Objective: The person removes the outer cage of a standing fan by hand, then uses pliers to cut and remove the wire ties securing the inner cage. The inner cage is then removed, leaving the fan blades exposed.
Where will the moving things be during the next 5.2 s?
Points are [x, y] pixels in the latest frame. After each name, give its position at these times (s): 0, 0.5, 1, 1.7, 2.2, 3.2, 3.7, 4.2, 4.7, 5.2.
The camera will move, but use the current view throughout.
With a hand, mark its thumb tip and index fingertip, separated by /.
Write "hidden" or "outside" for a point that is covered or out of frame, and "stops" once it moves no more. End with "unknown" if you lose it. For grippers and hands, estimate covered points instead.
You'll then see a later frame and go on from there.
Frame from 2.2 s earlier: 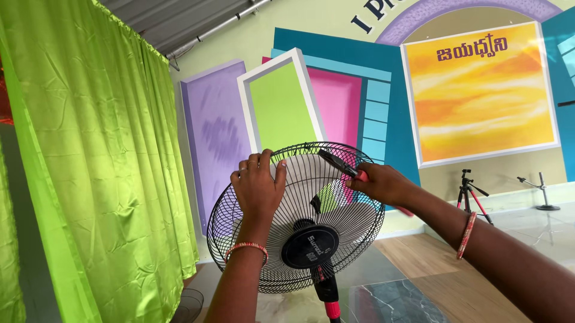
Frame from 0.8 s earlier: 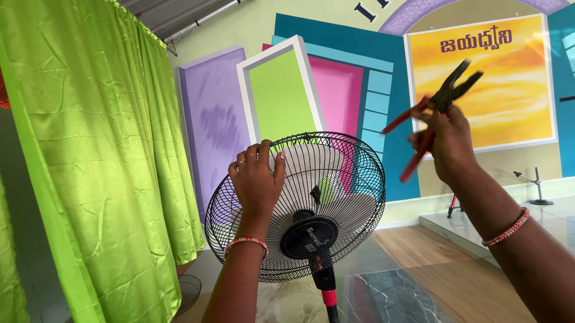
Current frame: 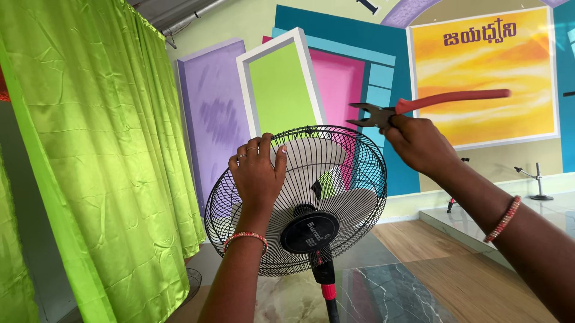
red-handled pliers: [404, 110] [372, 111] [352, 109] [358, 119] [356, 118] [358, 113] [355, 116] stops
right hand: [388, 129]/[390, 133] [347, 123]/[371, 132] [329, 125]/[352, 124] [344, 137]/[366, 144] [345, 134]/[363, 112] [352, 131]/[358, 103] [351, 140]/[356, 104] [358, 141]/[352, 96] [358, 134]/[356, 101] [357, 131]/[351, 95]

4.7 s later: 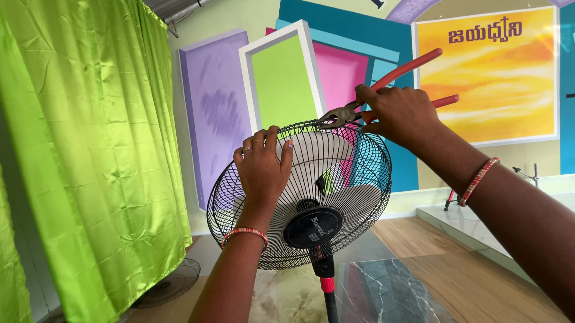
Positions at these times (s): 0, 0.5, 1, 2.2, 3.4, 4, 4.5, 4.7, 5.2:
red-handled pliers: [361, 108] [361, 108] [368, 121] [361, 121] [359, 146] stops
short black wire tie: [319, 124] [319, 124] [319, 124] [319, 124] [319, 124] [319, 124] [334, 124] stops
left hand: [288, 143]/[274, 129] [288, 143]/[274, 129] [288, 143]/[274, 129] [288, 143]/[273, 129] [293, 143]/[277, 129] [327, 134]/[322, 118] [332, 125]/[318, 122] [330, 116]/[319, 119] [332, 116]/[314, 122]
right hand: [365, 130]/[365, 96] [365, 127]/[360, 90] [362, 145]/[369, 109] [368, 138]/[367, 102] [355, 156]/[366, 147] [355, 157]/[365, 147] [357, 157]/[366, 148] [356, 156]/[364, 145] [355, 161]/[366, 146]

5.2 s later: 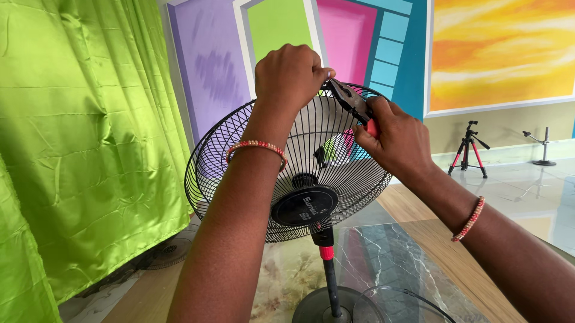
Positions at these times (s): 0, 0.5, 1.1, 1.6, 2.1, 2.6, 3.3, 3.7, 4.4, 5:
red-handled pliers: [363, 114] [363, 116] [358, 98] [414, 36] [377, 116] [389, 114] [368, 119] [359, 119] [346, 114] [348, 113]
short black wire tie: [328, 81] [329, 78] [323, 71] [331, 71] [323, 70] [322, 70] [313, 68] [320, 71] stops
left hand: [332, 73]/[312, 80] [335, 70]/[312, 86] [321, 79]/[317, 82] [330, 85]/[323, 80] [325, 81]/[317, 81] [324, 81]/[316, 81] [319, 83]/[312, 75] [318, 83]/[314, 76] [316, 84]/[319, 74] [312, 85]/[314, 77]
right hand: [358, 126]/[371, 108] [357, 129]/[369, 114] [353, 110]/[364, 99] [405, 46]/[414, 41] [371, 130]/[381, 102] [388, 123]/[404, 100] [375, 124]/[383, 111] [362, 121]/[370, 106] [335, 139]/[358, 91] [347, 143]/[366, 89]

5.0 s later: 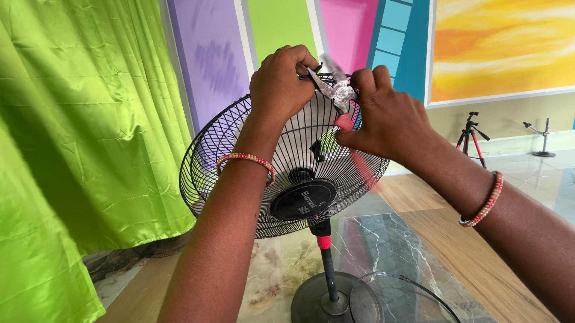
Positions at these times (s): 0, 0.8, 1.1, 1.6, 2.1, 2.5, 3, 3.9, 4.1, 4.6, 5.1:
red-handled pliers: [345, 108] [358, 104] [357, 106] [355, 105] [366, 92] [370, 88] [367, 77] [361, 80] [372, 80] [379, 84] [386, 97]
short black wire tie: [319, 67] [316, 70] [316, 70] [311, 72] [309, 66] [311, 70] [303, 68] [323, 69] [328, 69] [330, 76] [336, 84]
left hand: [310, 80]/[312, 71] [317, 81]/[311, 73] [317, 79]/[314, 73] [320, 91]/[324, 64] [331, 77]/[323, 71] [314, 82]/[309, 70] [318, 82]/[310, 75] [324, 84]/[319, 80] [330, 83]/[323, 85] [336, 87]/[327, 86] [341, 97]/[333, 91]
right hand: [344, 137]/[363, 84] [352, 127]/[372, 83] [349, 130]/[367, 85] [350, 131]/[362, 110] [353, 117]/[382, 96] [359, 112]/[381, 80] [355, 107]/[386, 73] [343, 98]/[374, 77] [358, 96]/[382, 79] [374, 81]/[380, 98] [382, 83]/[386, 116]

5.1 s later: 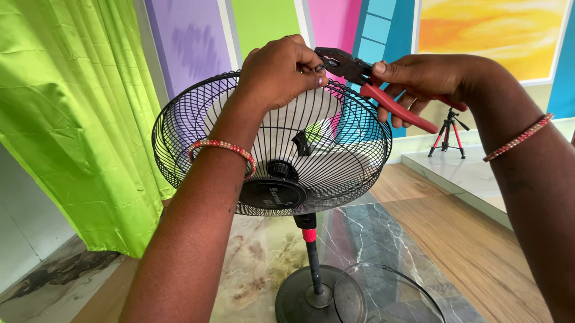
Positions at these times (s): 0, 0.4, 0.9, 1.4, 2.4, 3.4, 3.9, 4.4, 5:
red-handled pliers: [373, 83] [375, 82] [377, 85] [377, 86] [395, 112] [371, 168] [372, 189] [382, 216] [387, 227]
black front fan grille with round badge: [272, 167] [274, 165] [275, 162] [280, 160] [275, 149] [273, 152] [267, 150] [264, 148] [277, 146]
black pedestal fan with white blades: [305, 212] [304, 212] [305, 210] [306, 207] [308, 203] [306, 203] [303, 201] [297, 187] [308, 203]
short black wire tie: [319, 66] [327, 62] [345, 64] hidden hidden [353, 101] [367, 123] [372, 159] [377, 163]
left hand: [324, 82]/[315, 75] [330, 70]/[313, 72] [337, 68]/[324, 63] [323, 67]/[321, 79] [362, 79]/[348, 77] [353, 73]/[346, 76] [363, 99]/[364, 97] [374, 130]/[374, 135] [347, 117]/[328, 84]
right hand: [369, 66]/[373, 104] [370, 66]/[381, 108] [375, 70]/[380, 109] [381, 74]/[382, 108] [393, 109]/[391, 124] [366, 183]/[360, 171] [368, 203]/[359, 192] [380, 229]/[369, 217] [387, 238]/[374, 228]

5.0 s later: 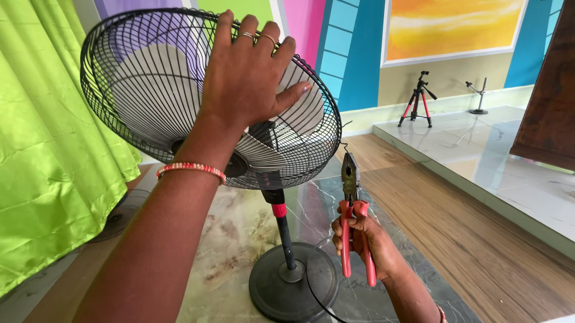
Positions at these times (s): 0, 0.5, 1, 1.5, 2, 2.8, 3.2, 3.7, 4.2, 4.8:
red-handled pliers: [353, 209] [341, 234] [335, 246] [363, 317] outside outside outside [335, 312] [328, 291] [334, 295]
black front fan grille with round badge: [202, 126] [198, 124] [185, 124] [188, 149] [221, 242] stops
black pedestal fan with white blades: [271, 184] [270, 181] [270, 178] [263, 174] [265, 178] stops
short black wire tie: [343, 139] [328, 168] [320, 174] [342, 250] [338, 276] [323, 287] [320, 284] [314, 256] [307, 236] [315, 248]
left hand: [305, 84]/[280, 43] [320, 115]/[307, 80] [294, 113]/[278, 83] [274, 78]/[268, 64] [148, 252]/[105, 272] [226, 259]/[208, 246] [238, 262]/[224, 247] [256, 263]/[236, 246] [288, 254]/[260, 230] [311, 253]/[313, 251]
right hand: [353, 222]/[340, 210] [342, 246]/[328, 234] [341, 257]/[319, 248] [357, 307]/[345, 299] [340, 315]/[334, 312] outside outside outside/[326, 314] [328, 303]/[318, 290] [331, 299]/[323, 294]

